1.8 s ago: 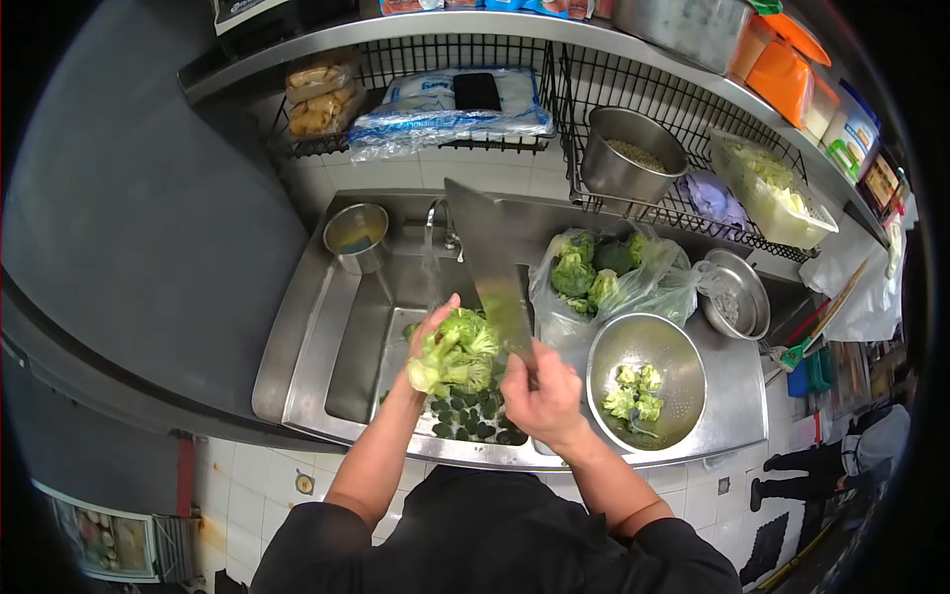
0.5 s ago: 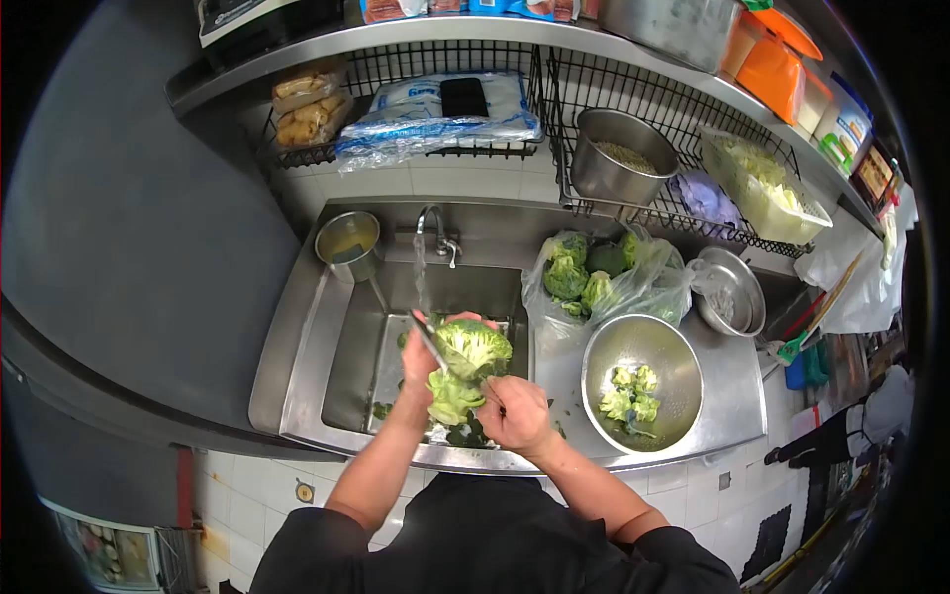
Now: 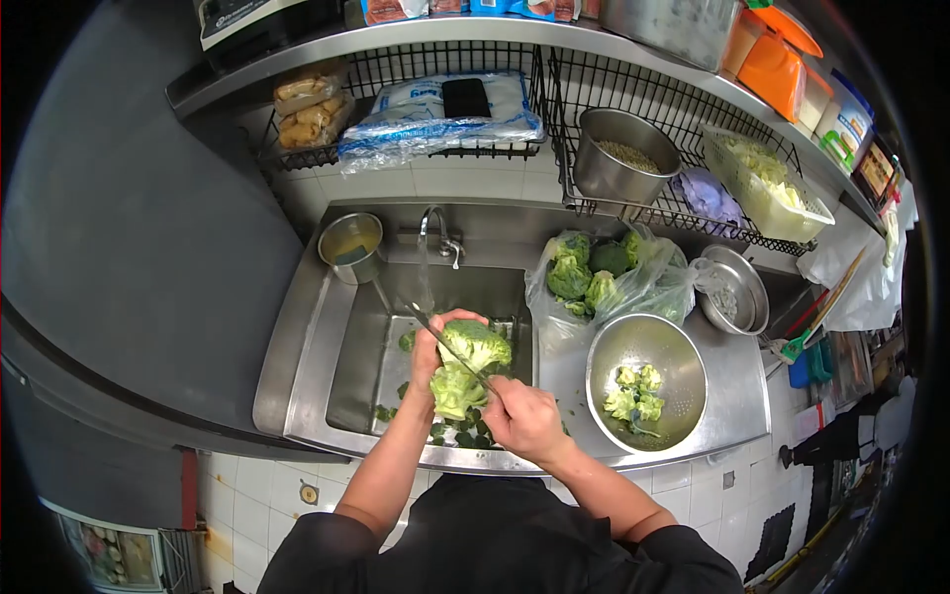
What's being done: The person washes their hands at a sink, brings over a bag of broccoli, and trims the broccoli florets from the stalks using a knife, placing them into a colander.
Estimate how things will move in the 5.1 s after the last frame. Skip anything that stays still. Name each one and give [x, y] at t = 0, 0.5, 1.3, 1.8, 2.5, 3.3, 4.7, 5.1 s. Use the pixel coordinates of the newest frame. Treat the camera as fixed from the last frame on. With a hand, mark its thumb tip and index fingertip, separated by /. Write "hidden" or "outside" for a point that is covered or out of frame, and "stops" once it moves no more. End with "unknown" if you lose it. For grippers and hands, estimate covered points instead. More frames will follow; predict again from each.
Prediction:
steel cleaver knife: [451, 352] [522, 361] [630, 371] [531, 349] [649, 366] [486, 330] [628, 379] [619, 351]
broccoli head with thick branching stalk: [466, 364] [532, 393] [575, 385] [512, 380] [587, 389] [467, 375] hidden hidden
left hand: [427, 309]/[468, 310] [506, 339]/[521, 345] [567, 335]/[597, 347] [488, 314]/[521, 317] [578, 335]/[599, 347] [447, 327]/[479, 332] [599, 328]/[592, 330] [592, 331]/[590, 337]
right hand: [491, 397]/[491, 376] [564, 404]/[570, 385] [630, 424]/[637, 418] [574, 392]/[581, 374] [652, 418]/[658, 417] [509, 387]/[515, 383] [644, 434]/[647, 428] [639, 402]/[640, 395]

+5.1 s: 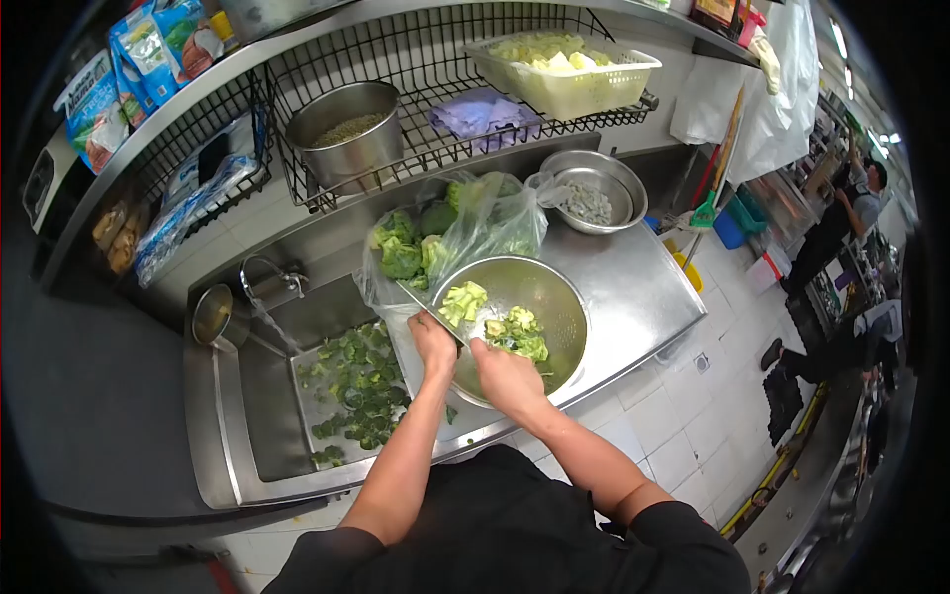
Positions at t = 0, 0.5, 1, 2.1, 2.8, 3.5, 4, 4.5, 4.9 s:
steel cleaver knife: [438, 318] [440, 308] [341, 361] [318, 370] [241, 366] [247, 400] [256, 383] [290, 352] [251, 345]
broccoli head with thick branching stalk: hidden [364, 351] hidden [281, 368] [253, 383] [269, 386] [268, 394] [270, 393] [262, 380]
left hand: [419, 305]/[428, 310] [334, 329]/[358, 316] [309, 416]/[310, 413] [282, 376]/[281, 349] [263, 399]/[252, 361] [263, 397]/[265, 377] [269, 400]/[271, 387] [264, 373]/[270, 369] [254, 382]/[254, 379]
right hand: [486, 360]/[485, 352] [468, 352]/[474, 344] [370, 395]/[379, 392] [315, 400]/[315, 372] [273, 403]/[273, 369] [283, 418]/[270, 388] [289, 409]/[286, 384] [305, 397]/[311, 378] [272, 400]/[271, 369]

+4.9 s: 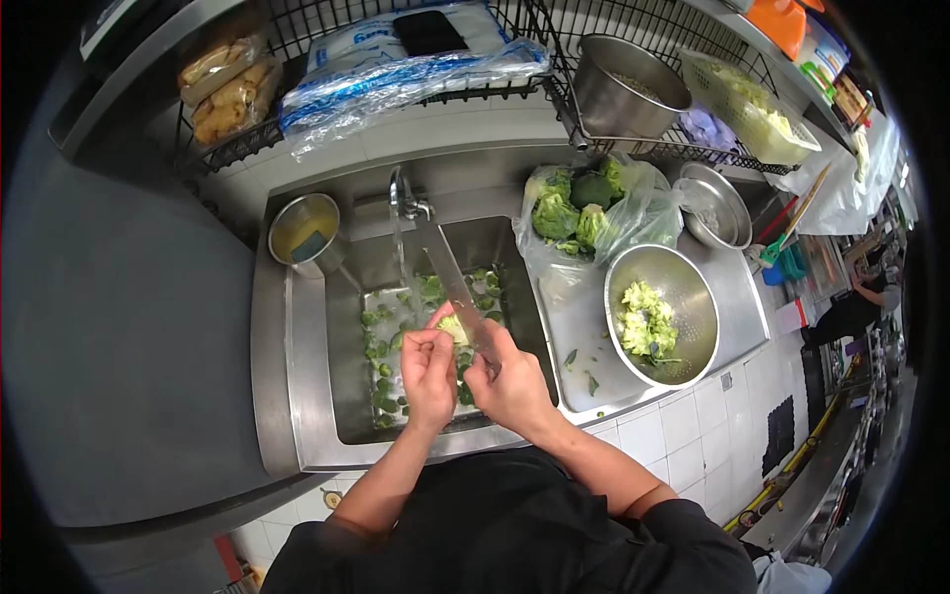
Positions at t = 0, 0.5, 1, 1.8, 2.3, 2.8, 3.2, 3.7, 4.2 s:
steel cleaver knife: [451, 282] [497, 284] [641, 319] [577, 309] [511, 289] [537, 259] [501, 283] [515, 284] [493, 264]
broccoli head with thick branching stalk: [451, 330] [471, 335] hidden hidden hidden hidden hidden hidden hidden
round broccoli head: [555, 217] [555, 217] [556, 202] [441, 296] [451, 326] [459, 337] [490, 336] [445, 324] [482, 327]
left hand: [439, 331]/[436, 328] [451, 321]/[453, 315] [571, 210]/[544, 189] [389, 313]/[438, 267] [407, 354]/[455, 291] [419, 353]/[445, 302] [480, 351]/[479, 279] [405, 322]/[429, 279] [469, 316]/[470, 266]
right hand: [475, 358]/[483, 319] [499, 341]/[507, 307] [636, 366]/[637, 358] [601, 362]/[591, 339] [508, 343]/[517, 314] [553, 335]/[553, 311] [551, 362]/[552, 336] [554, 355]/[552, 334] [542, 343]/[544, 320]

